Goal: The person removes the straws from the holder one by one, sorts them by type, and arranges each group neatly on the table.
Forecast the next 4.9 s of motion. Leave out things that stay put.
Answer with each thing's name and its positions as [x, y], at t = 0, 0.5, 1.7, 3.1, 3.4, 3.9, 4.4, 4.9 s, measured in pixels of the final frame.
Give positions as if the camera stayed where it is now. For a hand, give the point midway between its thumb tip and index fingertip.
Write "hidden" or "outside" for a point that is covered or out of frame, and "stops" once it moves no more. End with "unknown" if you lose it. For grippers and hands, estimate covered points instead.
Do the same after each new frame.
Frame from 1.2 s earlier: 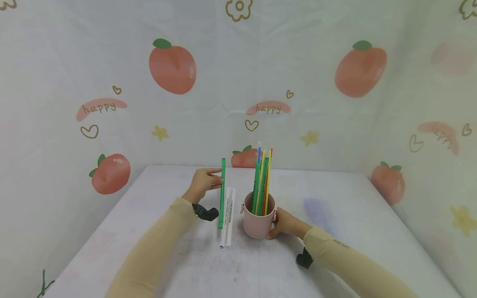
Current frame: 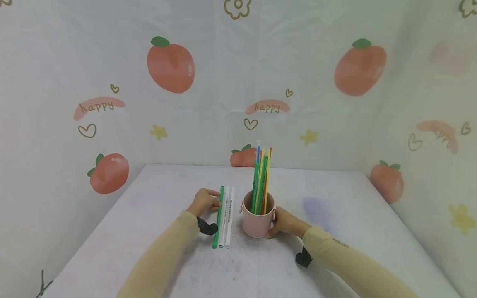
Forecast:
left hand: [218, 201] [218, 203] [218, 203] [218, 203] [218, 203] [217, 202] [221, 185] [235, 169]

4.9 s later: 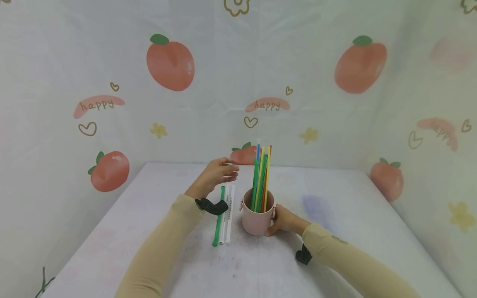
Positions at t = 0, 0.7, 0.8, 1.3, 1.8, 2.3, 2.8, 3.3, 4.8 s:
green wrapped straw: [255, 186] [255, 186] [255, 186] [255, 186] [255, 186] [254, 185] [250, 180] [245, 172] [222, 182]
left hand: [235, 167] [246, 172] [247, 174] [252, 181] [253, 183] [252, 181] [248, 171] [241, 160] [218, 165]

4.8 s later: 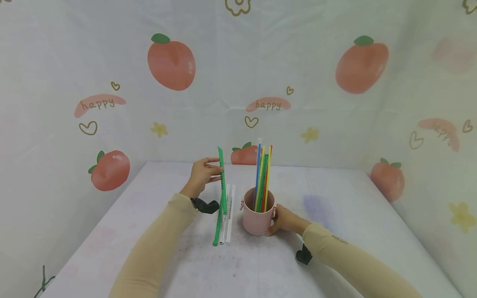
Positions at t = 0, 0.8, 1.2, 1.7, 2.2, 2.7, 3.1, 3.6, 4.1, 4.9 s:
green wrapped straw: [223, 181] [217, 203] [216, 209] stops
left hand: [219, 164] [216, 189] [214, 195] [213, 198] stops

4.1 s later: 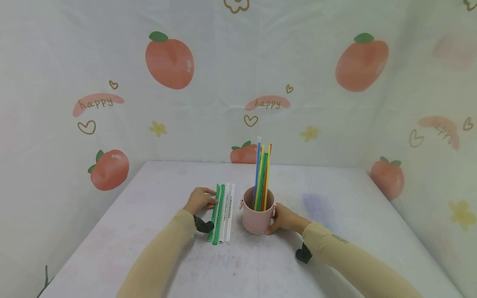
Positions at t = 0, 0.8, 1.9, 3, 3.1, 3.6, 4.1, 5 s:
green wrapped straw: [215, 213] [215, 213] [218, 190] stops
left hand: [214, 199] [213, 199] [212, 193] [253, 178] [257, 181] [262, 183] [257, 180] [259, 179]

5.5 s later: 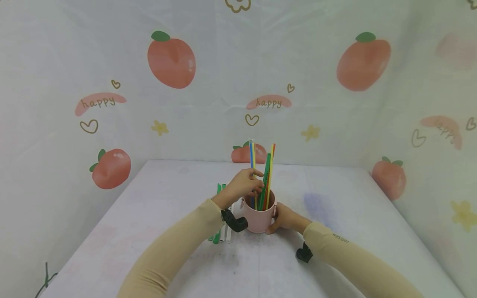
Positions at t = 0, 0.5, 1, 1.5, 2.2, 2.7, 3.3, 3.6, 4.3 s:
green wrapped straw: [265, 182] [264, 182] [266, 182] [265, 183] [260, 184] [258, 182] [256, 180] [255, 179] [249, 173]
left hand: [262, 180] [263, 178] [264, 182] [264, 184] [261, 185] [258, 184] [255, 178] [253, 175] [245, 165]

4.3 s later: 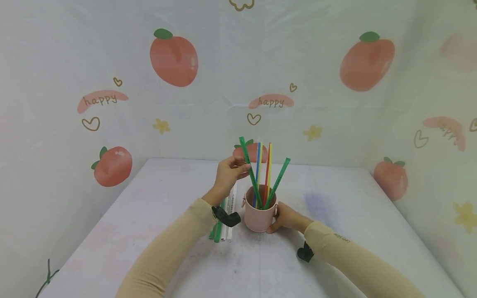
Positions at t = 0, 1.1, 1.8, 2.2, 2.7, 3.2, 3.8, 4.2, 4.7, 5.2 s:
green wrapped straw: [251, 172] [235, 157] [224, 167] [218, 180] [212, 192] [210, 204] [211, 209] stops
left hand: [247, 164] [227, 144] [217, 150] [214, 164] [210, 177] [210, 190] [210, 195] stops

